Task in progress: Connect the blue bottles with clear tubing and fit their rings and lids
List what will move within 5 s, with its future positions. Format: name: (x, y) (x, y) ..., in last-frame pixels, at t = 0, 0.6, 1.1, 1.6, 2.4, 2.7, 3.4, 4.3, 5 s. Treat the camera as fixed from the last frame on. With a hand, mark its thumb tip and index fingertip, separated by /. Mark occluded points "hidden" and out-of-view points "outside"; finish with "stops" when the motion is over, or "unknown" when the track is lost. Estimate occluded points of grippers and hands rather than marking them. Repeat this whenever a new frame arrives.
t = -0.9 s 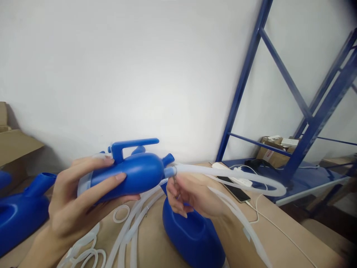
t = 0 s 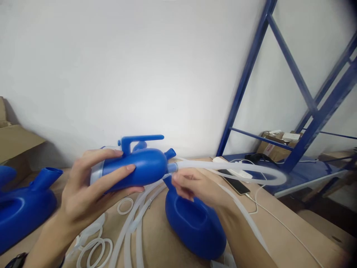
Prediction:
blue handled funnel cup: (133, 169) (137, 168) (130, 160) (156, 178) (162, 173) (144, 163) (178, 185) (237, 117) (201, 148)
blue bottle: (195, 223) (195, 223) (195, 223) (195, 223) (195, 223) (195, 223) (200, 225) (234, 143) (205, 167)
clear tube: (245, 167) (247, 168) (240, 166) (259, 181) (262, 171) (257, 158) (252, 191) (307, 35) (250, 126)
left hand: (133, 173)/(133, 167) (136, 175)/(138, 169) (129, 166)/(131, 156) (160, 201)/(134, 142) (146, 179)/(145, 147) (135, 162)/(131, 152) (177, 210)/(178, 216) (144, 184)/(170, 178) (139, 182)/(161, 166)
right hand: (172, 171)/(184, 189) (169, 173)/(182, 192) (173, 168)/(171, 188) (154, 189)/(165, 157) (159, 191)/(170, 153) (197, 167)/(193, 147) (202, 221)/(200, 204) (238, 147)/(244, 143) (207, 159)/(210, 158)

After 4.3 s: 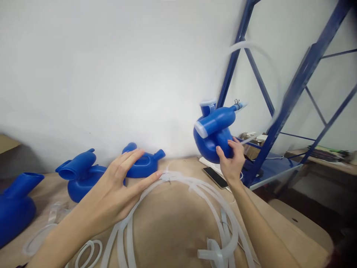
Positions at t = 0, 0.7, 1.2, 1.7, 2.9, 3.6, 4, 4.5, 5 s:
blue handled funnel cup: (216, 121) (188, 149) stops
blue bottle: (213, 143) (192, 166) stops
clear tube: (265, 60) (229, 129) stops
blue bottle: (143, 165) (143, 165) (143, 165) (143, 165) (143, 165) (149, 161) (159, 183) (142, 229) (178, 212)
blue handled funnel cup: (129, 148) (129, 148) (129, 148) (129, 148) (129, 148) (136, 144) (149, 148) (155, 157) (133, 166)
clear tube: (215, 205) (215, 205) (215, 205) outside (187, 213) (210, 250) stops
small white ring: (89, 253) (89, 253) (89, 253) (89, 253) (111, 192) hidden hidden hidden hidden
left hand: (135, 181)/(159, 173) (131, 179)/(151, 164) (109, 200)/(109, 189) (101, 229)/(115, 196) (113, 188)/(109, 195) (141, 150)/(131, 144) (153, 154)/(146, 145) (157, 164)/(152, 152) (127, 159)/(133, 167)
right hand: (217, 146)/(222, 143) (194, 159)/(196, 158) (194, 228)/(186, 208) (205, 219)/(198, 201) (168, 210)/(170, 201) (165, 186)/(163, 168) (179, 191)/(170, 165) (146, 257)/(134, 214) (134, 225)/(147, 191)

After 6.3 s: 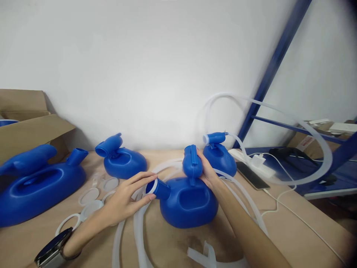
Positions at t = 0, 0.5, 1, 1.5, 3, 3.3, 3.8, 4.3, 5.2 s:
blue handled funnel cup: (192, 162) (192, 162) (201, 160) (203, 162) (172, 194) (173, 172) (212, 150) (206, 157) (195, 168)
clear tube: (231, 257) (231, 257) (231, 257) (231, 257) (231, 257) (231, 257) (231, 257) (233, 255) (165, 241)
large white ring: (116, 216) (116, 216) (116, 216) hidden hidden (166, 169) (203, 142) (195, 150) (184, 166)
left hand: (152, 193)/(159, 177) (164, 213)/(181, 183) (153, 166)/(156, 157) (116, 221)/(132, 208) (163, 239)/(177, 175) (165, 180)/(163, 145) outside/(201, 245) (188, 247)/(194, 246) (121, 146)/(133, 153)
right hand: (193, 145)/(187, 151) (194, 146)/(186, 151) (203, 145)/(195, 148) (202, 167)/(196, 145) (157, 200)/(165, 189) (165, 178)/(173, 163) (201, 150)/(210, 140) (196, 158)/(201, 146) (186, 175)/(186, 157)

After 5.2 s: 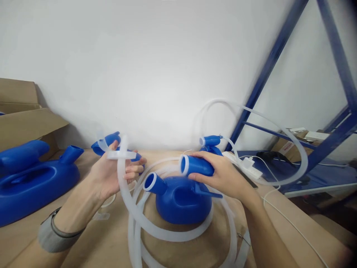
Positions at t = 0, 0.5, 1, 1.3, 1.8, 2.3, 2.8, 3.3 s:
blue handled funnel cup: (197, 167) (183, 160) (183, 162) (181, 165) stops
clear tube: (170, 235) (178, 220) (168, 237) (161, 249) (168, 234) (185, 235) (192, 235) (191, 234)
large white ring: (184, 165) (174, 155) (173, 159) (171, 162) (172, 160) stops
left hand: (124, 145)/(137, 152) (116, 146)/(130, 145) unknown
right hand: (187, 173)/(187, 157) (176, 161)/(179, 152) (178, 165)/(180, 154) (176, 167)/(176, 157) (178, 161)/(177, 157) (180, 161)/(178, 157) stops

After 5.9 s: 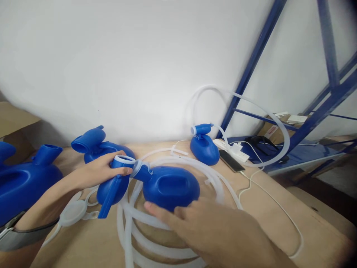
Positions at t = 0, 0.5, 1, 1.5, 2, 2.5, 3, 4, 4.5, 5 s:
blue handled funnel cup: (114, 182) (119, 181) (117, 181) (117, 181) (117, 182) (120, 182) (110, 182) (106, 174) (54, 184) (86, 154)
clear tube: (162, 223) (232, 182) (245, 162) (253, 179) (208, 226) (190, 229) (165, 243) (186, 234) (178, 231) (83, 253)
large white ring: (125, 159) (127, 159) (127, 160) (127, 160) (128, 161) (129, 164) (122, 160) (111, 152) (61, 165) (59, 140)
left hand: (134, 167)/(130, 162) (137, 167)/(134, 161) (136, 169)/(133, 162) (137, 169)/(132, 164) (135, 170)/(132, 165) (137, 176)/(131, 167) (130, 173)/(129, 162) (124, 161)/(123, 148) (71, 175)/(78, 159) (68, 153)/(78, 133)
right hand: (186, 239)/(146, 209) (239, 174)/(234, 173) (251, 124)/(288, 95) (307, 122)/(325, 107) (236, 149)/(244, 148) (147, 156)/(136, 153) (149, 122)/(149, 120) (158, 151)/(150, 140) (157, 153)/(154, 151) (131, 129)/(146, 136)

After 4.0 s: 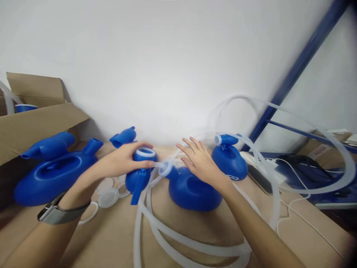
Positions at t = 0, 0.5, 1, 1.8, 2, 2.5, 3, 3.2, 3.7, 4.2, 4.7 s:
blue handled funnel cup: (140, 171) (99, 172) (133, 151) (189, 176) (194, 173) (190, 183) (186, 187) (188, 191) (186, 184) (188, 181) (177, 174)
clear tube: (215, 250) (198, 244) (132, 239) (179, 267) (177, 260) (158, 232) (153, 235) (151, 235) (145, 237) (140, 228) (140, 227)
large white ring: (145, 152) (105, 157) (114, 137) (166, 168) (172, 166) (165, 175) hidden hidden hidden hidden hidden
clear lid with strap: (108, 197) (108, 197) (108, 197) (107, 187) (125, 176) (158, 173) (164, 189) (162, 199) (167, 189) (165, 179) (158, 165)
left hand: (157, 161)/(153, 149) (112, 166)/(116, 153) (123, 149)/(126, 133) (114, 195)/(119, 190) (135, 176)/(137, 167) (165, 149)/(161, 162) (173, 164)/(187, 152) (175, 174)/(189, 159) (176, 155)/(187, 165) (184, 179)/(189, 173) (173, 153)/(174, 157)
right hand: (184, 156)/(176, 144) (178, 158)/(175, 155) (171, 134)/(180, 141) (193, 194)/(182, 159) (197, 191)/(186, 158) (196, 194)/(179, 162) (189, 182)/(179, 170) (186, 181)/(181, 172) (187, 165)/(181, 170) (188, 157)/(182, 162) (179, 168)/(179, 161)

